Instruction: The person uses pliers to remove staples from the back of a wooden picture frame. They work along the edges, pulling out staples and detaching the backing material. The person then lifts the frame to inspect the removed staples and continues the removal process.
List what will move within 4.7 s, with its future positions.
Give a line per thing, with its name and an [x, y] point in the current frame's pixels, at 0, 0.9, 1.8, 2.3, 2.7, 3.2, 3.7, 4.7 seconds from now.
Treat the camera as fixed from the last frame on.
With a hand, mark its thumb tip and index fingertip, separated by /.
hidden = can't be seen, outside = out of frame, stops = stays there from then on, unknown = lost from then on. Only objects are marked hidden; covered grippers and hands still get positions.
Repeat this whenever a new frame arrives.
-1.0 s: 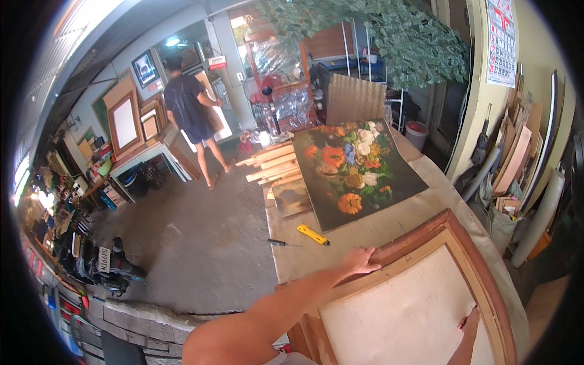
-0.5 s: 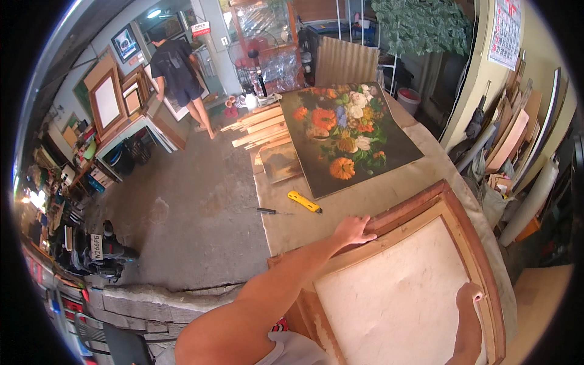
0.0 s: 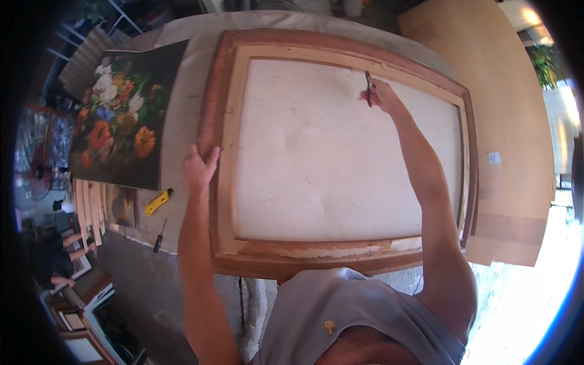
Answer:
small dark pliers: [369, 88] [354, 83] [359, 84] [356, 80] [357, 80] [359, 78] [359, 82] [345, 83]
right hand: [370, 76]/[365, 90] [359, 78]/[365, 90] [361, 75]/[365, 89] [362, 76]/[367, 88] [360, 77]/[364, 87] [360, 83]/[360, 87] [366, 77]/[371, 90] [341, 80]/[351, 95]

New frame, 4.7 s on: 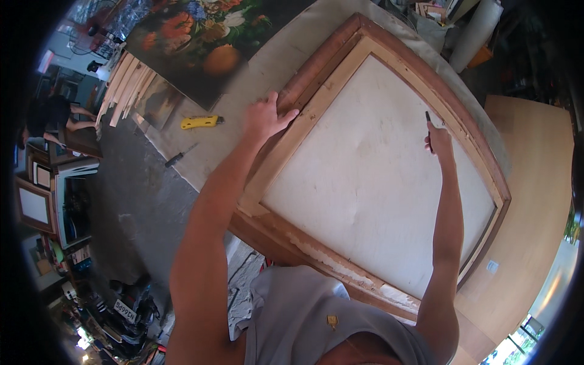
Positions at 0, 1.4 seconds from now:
small dark pliers: [429, 127] [324, 304]
left hand: [295, 112]/[272, 100] [295, 94]/[282, 75]
right hand: [428, 123]/[427, 139] [324, 305]/[311, 298]

